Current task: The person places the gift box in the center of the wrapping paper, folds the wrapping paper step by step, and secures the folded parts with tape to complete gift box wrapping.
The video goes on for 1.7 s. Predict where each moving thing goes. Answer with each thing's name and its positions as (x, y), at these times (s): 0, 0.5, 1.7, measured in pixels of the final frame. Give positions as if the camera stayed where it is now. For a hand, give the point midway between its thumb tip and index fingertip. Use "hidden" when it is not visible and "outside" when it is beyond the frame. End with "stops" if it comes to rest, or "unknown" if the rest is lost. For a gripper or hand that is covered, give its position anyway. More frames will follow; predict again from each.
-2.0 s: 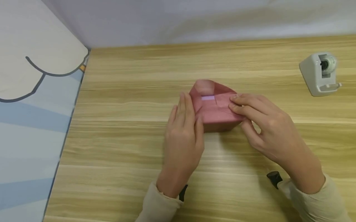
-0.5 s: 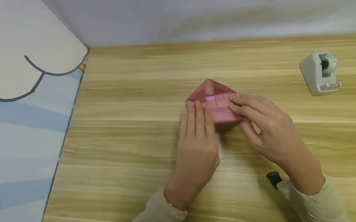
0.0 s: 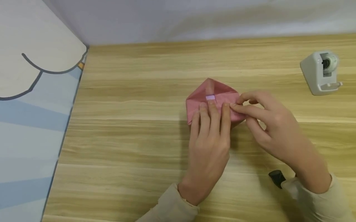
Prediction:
right hand: (234, 109) (192, 98) unknown

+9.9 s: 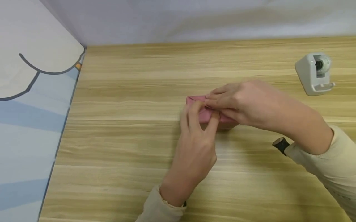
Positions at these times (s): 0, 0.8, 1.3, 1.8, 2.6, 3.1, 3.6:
right hand: (205, 108) (214, 103) (220, 115) (219, 119) (223, 117) (230, 110) (242, 129)

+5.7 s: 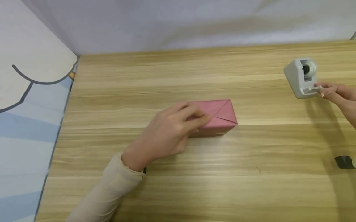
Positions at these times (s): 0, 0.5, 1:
right hand: (308, 94) (298, 101) unknown

